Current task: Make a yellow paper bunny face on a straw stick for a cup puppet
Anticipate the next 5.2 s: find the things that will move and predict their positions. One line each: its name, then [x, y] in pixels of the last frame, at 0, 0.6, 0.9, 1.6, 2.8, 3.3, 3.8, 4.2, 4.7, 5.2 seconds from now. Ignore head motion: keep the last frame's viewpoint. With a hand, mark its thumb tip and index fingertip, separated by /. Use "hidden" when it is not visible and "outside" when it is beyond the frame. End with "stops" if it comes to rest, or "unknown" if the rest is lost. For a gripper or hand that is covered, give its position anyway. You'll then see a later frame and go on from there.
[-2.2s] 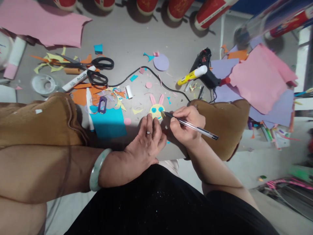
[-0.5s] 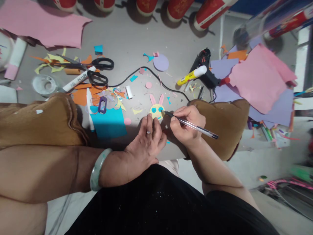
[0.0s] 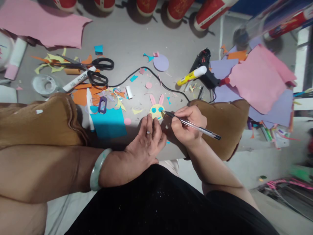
black and clear pen: [193, 126] [191, 125] [192, 125] [190, 125] [185, 130] [181, 128] stops
right hand: [172, 117]/[175, 117] [171, 118]/[174, 118] [171, 118]/[174, 117] [170, 117]/[174, 117] [166, 122]/[169, 121] [164, 121]/[167, 119] stops

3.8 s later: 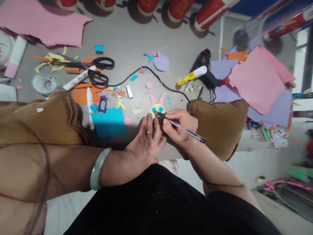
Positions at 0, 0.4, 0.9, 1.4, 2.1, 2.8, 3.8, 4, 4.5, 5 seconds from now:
black and clear pen: [180, 127] [181, 128] [180, 127] [181, 127] [182, 128] [181, 127] [181, 127] [180, 127] [194, 126] [191, 125]
right hand: [163, 121]/[165, 119] [163, 121]/[166, 120] [163, 121]/[166, 119] [163, 120]/[166, 119] [164, 121]/[167, 120] [163, 121]/[166, 120] [164, 121]/[167, 119] [164, 120]/[167, 119] [172, 117]/[175, 117] [171, 117]/[174, 116]

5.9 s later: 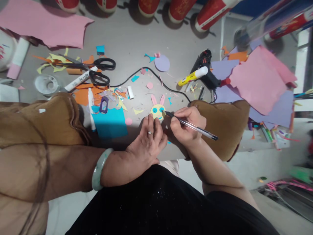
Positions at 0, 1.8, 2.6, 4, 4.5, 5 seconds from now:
black and clear pen: [191, 126] [185, 129] stops
clear water bottle: [265, 23] [265, 23] [265, 23] hidden outside outside
black and silver bottle lid: hidden outside [195, 36] hidden [288, 111] hidden
left hand: [159, 157]/[164, 130] [157, 81]/[148, 82] [136, 61]/[114, 22] [153, 80]/[154, 61] [140, 80]/[138, 82] [141, 83]/[137, 80]
right hand: [172, 117]/[175, 117] outside [204, 43]/outside unknown

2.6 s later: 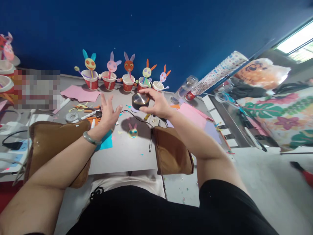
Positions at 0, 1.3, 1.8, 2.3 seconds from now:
clear water bottle: [184, 90] hidden [196, 100] [194, 193]
black and silver bottle lid: [140, 101] hidden [189, 127] hidden
left hand: [121, 107]/[113, 94] [126, 113]/[128, 107] [123, 114]/[122, 116] [124, 116]/[123, 116]

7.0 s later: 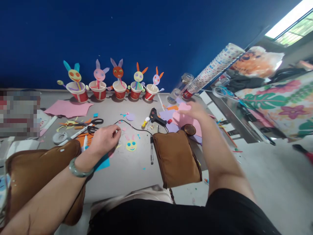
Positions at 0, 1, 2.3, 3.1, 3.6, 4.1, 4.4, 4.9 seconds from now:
black and silver bottle lid: [190, 130] hidden [189, 76] stops
bunch of green, yellow and white straws: hidden hidden hidden hidden hidden [222, 165] [182, 215] [159, 204]
left hand: [119, 131]/[119, 132] [118, 131]/[119, 132] [94, 110]/[98, 112] [126, 173]/[129, 157] [134, 181]/[136, 161] outside/[164, 222] [167, 230]/[164, 203] [157, 211]/[156, 219]

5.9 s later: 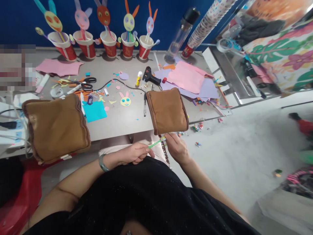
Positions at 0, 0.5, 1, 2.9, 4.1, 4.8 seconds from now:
bunch of green, yellow and white straws: [156, 144] [154, 133] [153, 136] [119, 82] stops
left hand: [152, 148]/[152, 158] [155, 141]/[154, 140] [152, 143]/[150, 148] [123, 83]/[123, 84] [124, 76]/[133, 82] [127, 84]/[129, 86]
right hand: [170, 137]/[164, 136] [158, 137]/[157, 138] [168, 139]/[170, 145] [217, 130]/[215, 131] [118, 69]/[125, 76] [120, 70]/[125, 78]

